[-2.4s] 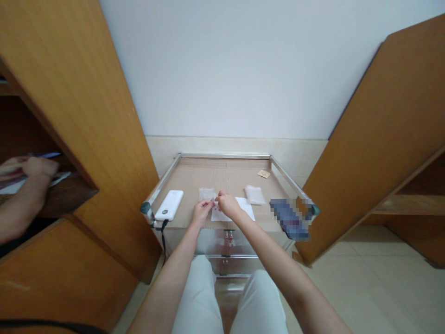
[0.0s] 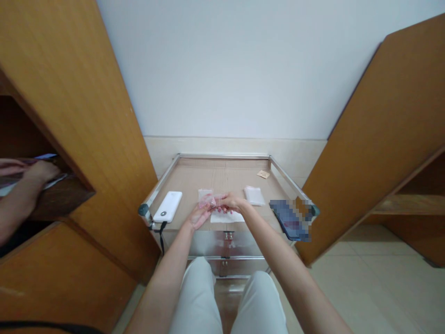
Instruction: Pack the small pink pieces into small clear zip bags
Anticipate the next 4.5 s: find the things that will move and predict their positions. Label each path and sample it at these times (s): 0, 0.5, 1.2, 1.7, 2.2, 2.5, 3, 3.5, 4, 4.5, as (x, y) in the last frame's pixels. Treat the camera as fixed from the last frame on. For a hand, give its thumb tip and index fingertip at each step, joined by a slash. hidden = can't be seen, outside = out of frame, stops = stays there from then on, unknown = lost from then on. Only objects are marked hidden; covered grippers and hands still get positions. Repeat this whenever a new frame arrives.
small clear zip bag: (209, 201) (207, 202) (209, 202) (216, 200) (226, 200) (227, 200) stops
left hand: (211, 204)/(213, 199) (209, 202)/(209, 197) (210, 202)/(210, 200) (216, 201)/(216, 195) (226, 202)/(224, 195) (232, 203)/(231, 199) (234, 203)/(232, 199) (238, 211)/(236, 195) (237, 208)/(234, 195) (236, 206)/(232, 195)
right hand: (215, 204)/(217, 207) (229, 190)/(226, 193) (241, 193)/(232, 190) stops

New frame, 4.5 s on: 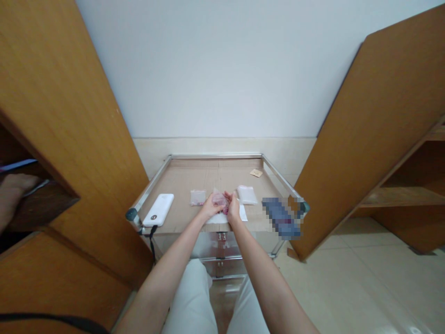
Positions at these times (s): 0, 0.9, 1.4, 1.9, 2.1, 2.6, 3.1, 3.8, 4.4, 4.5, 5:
small clear zip bag: (220, 200) (202, 203) (200, 203) (204, 203) (203, 202) (207, 196) (208, 197) (210, 212) stops
left hand: (226, 207)/(223, 195) (206, 204)/(206, 200) (205, 205)/(205, 198) (204, 205)/(204, 199) (204, 204)/(203, 199) (200, 203)/(202, 199) (197, 199)/(204, 196) (205, 204)/(203, 205) (207, 206)/(207, 206) stops
right hand: (233, 193)/(225, 193) (223, 192)/(217, 192) (226, 193)/(219, 194) (210, 198)/(211, 204) (208, 199)/(210, 203) (215, 194)/(216, 198) (217, 193)/(218, 196) (214, 200)/(214, 201) (220, 204)/(222, 210) stops

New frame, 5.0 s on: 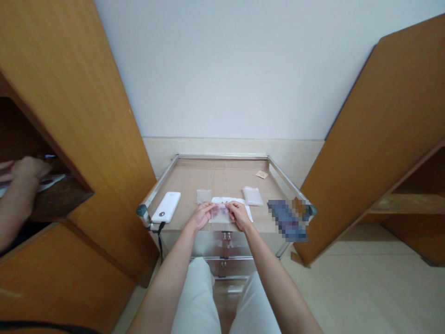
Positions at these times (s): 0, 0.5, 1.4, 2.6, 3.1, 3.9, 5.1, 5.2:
small clear zip bag: (220, 213) (222, 218) (222, 221) (222, 216) (222, 211) (220, 205) (248, 192) (248, 193)
left hand: (215, 205)/(215, 205) (218, 208)/(218, 208) (222, 210)/(221, 211) (216, 205)/(217, 204) (215, 203)/(217, 204) (216, 202)/(216, 204) (208, 199)/(212, 203) (208, 199)/(212, 203)
right hand: (227, 204)/(229, 210) (226, 205)/(226, 210) (223, 209)/(223, 212) (227, 203)/(227, 212) (231, 200)/(229, 208) (232, 199)/(226, 202) (251, 188)/(254, 185) (250, 189)/(254, 185)

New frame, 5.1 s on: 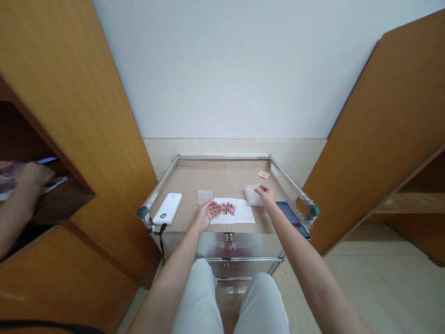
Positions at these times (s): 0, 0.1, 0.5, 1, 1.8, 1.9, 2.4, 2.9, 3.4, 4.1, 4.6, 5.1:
left hand: (211, 201)/(216, 204) (211, 200)/(216, 204) (212, 201)/(216, 204) (212, 201)/(216, 204) (212, 201)/(216, 204) (212, 200)/(216, 204) (212, 201)/(210, 207) (212, 203)/(210, 197) (210, 204)/(210, 206) (201, 195)/(202, 195) (203, 199)/(203, 199) (203, 203)/(203, 203)
right hand: (255, 189)/(258, 185) (254, 190)/(258, 186) (253, 194)/(257, 189) (253, 195)/(256, 191) (252, 184)/(251, 181) (247, 185)/(246, 182) (238, 198)/(236, 201) (239, 198)/(237, 200) (238, 199)/(237, 201) (239, 199)/(236, 201) (238, 199)/(236, 201) (235, 197)/(232, 197)

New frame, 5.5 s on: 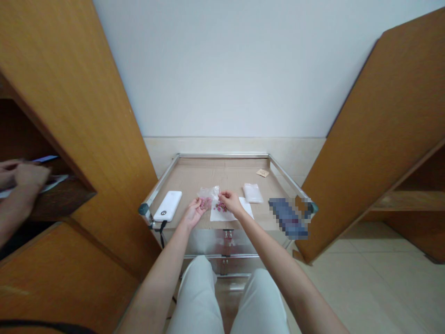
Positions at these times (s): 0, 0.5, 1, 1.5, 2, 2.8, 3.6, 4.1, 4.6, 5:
left hand: (202, 200)/(202, 200) (206, 203)/(202, 191) (206, 202)/(209, 200) (209, 202)/(210, 201) (207, 201)/(208, 201) (209, 202)/(209, 202) (209, 202)/(206, 205) (207, 201)/(208, 201) (198, 198)/(199, 197) (214, 207)/(215, 201)
right hand: (219, 195)/(217, 197) (220, 198)/(219, 200) (212, 200)/(211, 202) (211, 202)/(208, 205) (212, 201)/(210, 207) (210, 202)/(211, 204) (217, 196)/(217, 195) (215, 198)/(213, 201) unknown

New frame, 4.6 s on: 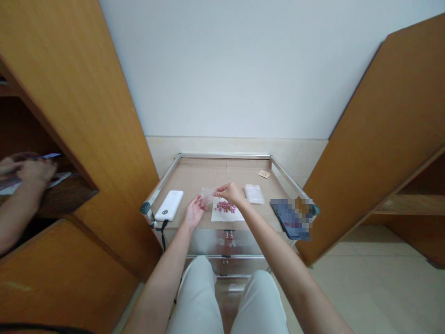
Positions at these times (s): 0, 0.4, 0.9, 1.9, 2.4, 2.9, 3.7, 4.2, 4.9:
small clear zip bag: (208, 197) (209, 197) (208, 200) (207, 201) (206, 201) (207, 201) (224, 198) (228, 197) (229, 198)
left hand: (200, 198)/(201, 197) (216, 207)/(217, 201) (210, 208)/(210, 207) (207, 203)/(208, 194) (208, 202)/(208, 195) (209, 202)/(208, 194) (228, 199)/(227, 193) (235, 199)/(232, 195) (234, 201)/(230, 195)

